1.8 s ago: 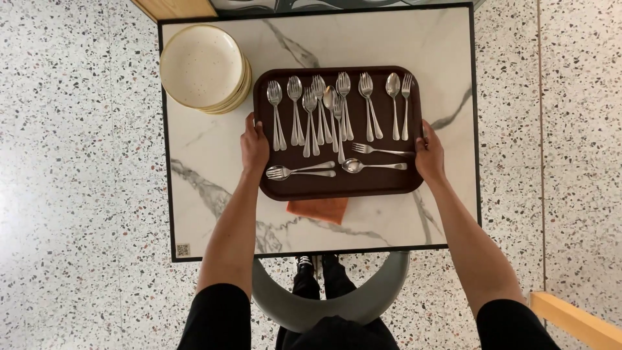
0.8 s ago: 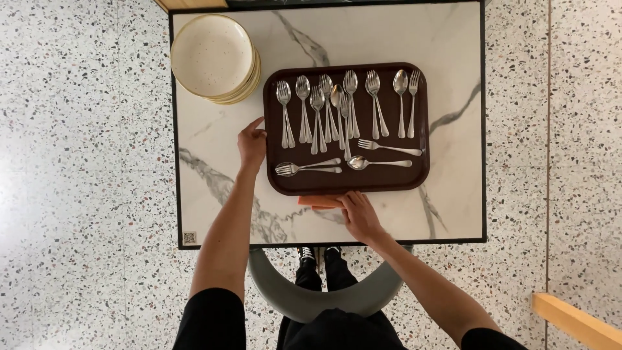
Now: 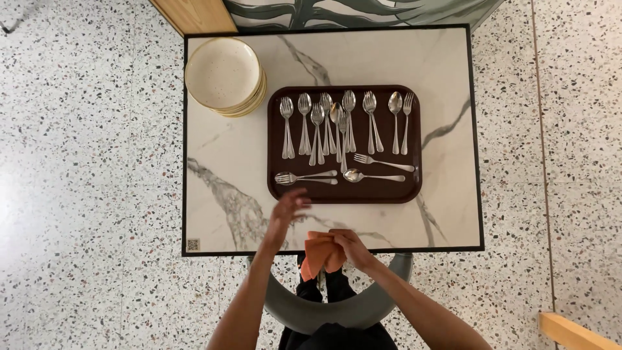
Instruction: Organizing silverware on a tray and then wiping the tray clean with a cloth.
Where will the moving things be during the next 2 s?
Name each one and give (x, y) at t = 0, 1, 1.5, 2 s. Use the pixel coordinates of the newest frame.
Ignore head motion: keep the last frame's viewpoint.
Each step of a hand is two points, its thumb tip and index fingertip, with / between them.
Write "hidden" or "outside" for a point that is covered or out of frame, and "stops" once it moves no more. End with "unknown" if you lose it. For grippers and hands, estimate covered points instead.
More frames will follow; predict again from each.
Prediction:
orange cloth: (322, 253) (246, 222) (239, 224) (239, 224)
left hand: (301, 199)/(304, 188) (227, 208)/(208, 198) (274, 188)/(267, 180) (271, 190)/(265, 182)
right hand: (334, 234)/(338, 246) (354, 220)/(357, 210) (387, 199)/(415, 196) (385, 198)/(415, 197)

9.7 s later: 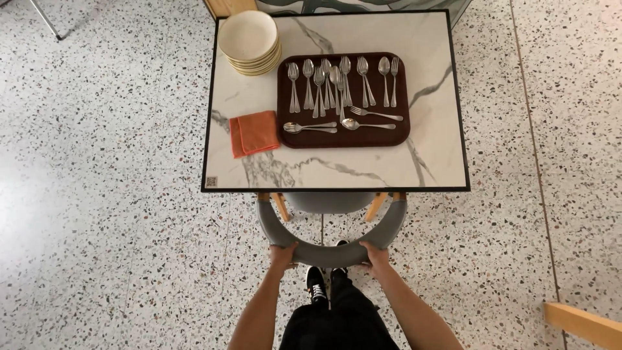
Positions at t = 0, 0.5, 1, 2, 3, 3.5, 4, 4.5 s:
gray chair with wooden arms: (331, 219) (334, 227) (333, 249) (335, 288) (329, 298) (329, 289) (323, 281) (314, 269)
left hand: (297, 241)/(279, 246) (299, 261)/(282, 264) (300, 304)/(278, 307) outside outside outside (91, 303)/(96, 296) (118, 261)/(123, 262)
right hand: (359, 239)/(380, 247) (362, 260)/(382, 263) (363, 306)/(385, 306) outside outside outside outside (263, 303)/(266, 301)

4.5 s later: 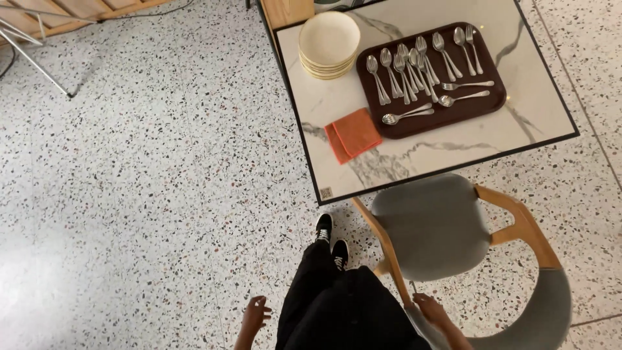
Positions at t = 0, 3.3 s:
left hand: (265, 297)/(264, 296) (312, 160)/(308, 168)
right hand: (414, 299)/(411, 296) (552, 99)/(572, 91)

